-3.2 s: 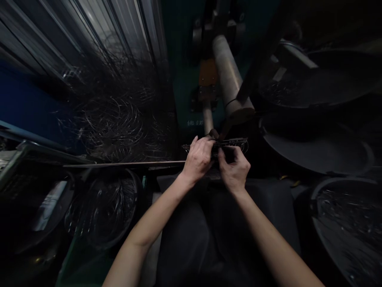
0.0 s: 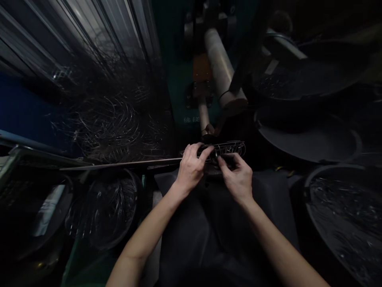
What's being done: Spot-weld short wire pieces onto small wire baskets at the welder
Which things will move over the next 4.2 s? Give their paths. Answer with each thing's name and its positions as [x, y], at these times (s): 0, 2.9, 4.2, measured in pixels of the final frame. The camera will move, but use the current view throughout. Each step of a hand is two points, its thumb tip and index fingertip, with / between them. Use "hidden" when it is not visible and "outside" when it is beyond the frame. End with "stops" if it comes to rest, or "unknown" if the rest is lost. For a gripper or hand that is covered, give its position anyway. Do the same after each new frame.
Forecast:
round wire basket: [214, 151] [215, 167] [213, 146]
short wire piece: hidden [224, 164] [217, 144]
left hand: [200, 159]/[211, 147] [212, 176]/[215, 159] [210, 157]/[213, 142]
right hand: [218, 158]/[219, 159] [227, 170]/[229, 169] [221, 147]/[222, 149]

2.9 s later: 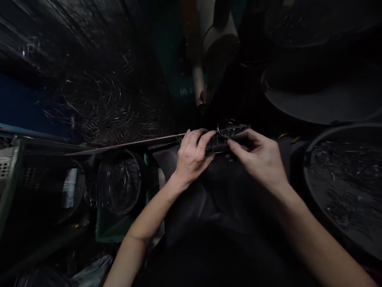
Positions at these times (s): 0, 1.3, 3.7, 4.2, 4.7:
round wire basket: [214, 140] [212, 119] [217, 160] [215, 169] [228, 164]
short wire piece: [223, 136] [215, 116] hidden hidden hidden
short wire piece: hidden hidden hidden [283, 186] [240, 169]
left hand: [211, 150]/[213, 132] [208, 131]/[212, 114] [207, 176]/[217, 166] [213, 184]/[226, 174] [216, 175]/[219, 153]
right hand: [225, 142]/[228, 141] [219, 119]/[221, 121] unknown

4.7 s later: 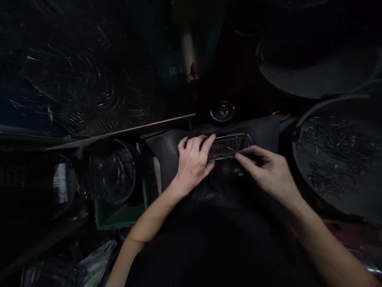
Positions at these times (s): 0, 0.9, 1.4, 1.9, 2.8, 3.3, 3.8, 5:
round wire basket: [221, 147] [207, 110] [206, 100] [206, 100] [217, 137] [220, 136] [212, 125] [212, 100]
short wire piece: [232, 151] [209, 107] [210, 98] [208, 97] hidden hidden hidden hidden
left hand: [210, 159]/[212, 136] [201, 123]/[204, 104] [202, 114]/[205, 95] [201, 113]/[204, 94] [216, 140]/[222, 116] [202, 149]/[195, 127] [204, 135]/[203, 118] [204, 116]/[201, 101]
right hand: [245, 158]/[243, 156] [212, 112]/[212, 114] [213, 104]/[212, 105] [211, 101]/[212, 103] unknown

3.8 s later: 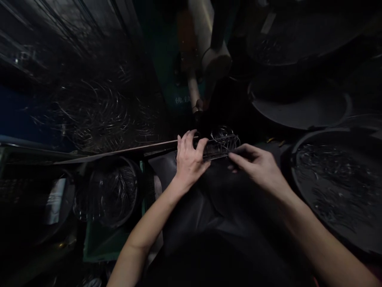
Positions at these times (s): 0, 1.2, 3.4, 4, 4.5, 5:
round wire basket: [214, 147] [213, 124] [186, 187] [187, 189] [187, 189] [195, 186]
left hand: [206, 156]/[205, 139] [206, 138]/[203, 125] [146, 205]/[136, 185] [143, 190]/[133, 178] [144, 190]/[133, 178] [151, 181]/[155, 172]

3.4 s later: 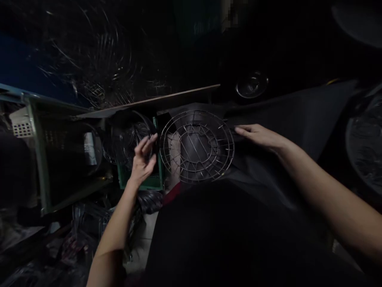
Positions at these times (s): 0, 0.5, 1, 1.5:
round wire basket: [198, 146] [199, 147] [199, 146] [208, 145]
left hand: [161, 158]/[151, 140] [157, 145]/[147, 135] [158, 145]/[147, 135] [164, 138]/[168, 131]
right hand: [232, 130]/[231, 132] [237, 131]/[228, 130] [237, 149]/[228, 140] [241, 146]/[236, 136]

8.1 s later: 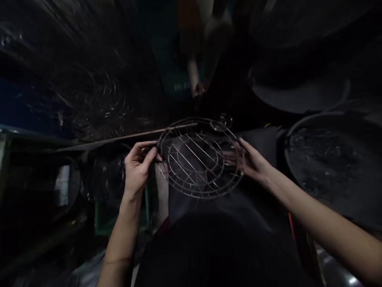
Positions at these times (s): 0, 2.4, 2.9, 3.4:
round wire basket: [200, 158] [186, 72] [186, 108] [171, 102]
right hand: [251, 155]/[240, 160] [194, 115]/[200, 110] [190, 107]/[196, 104] [198, 94]/[205, 92]

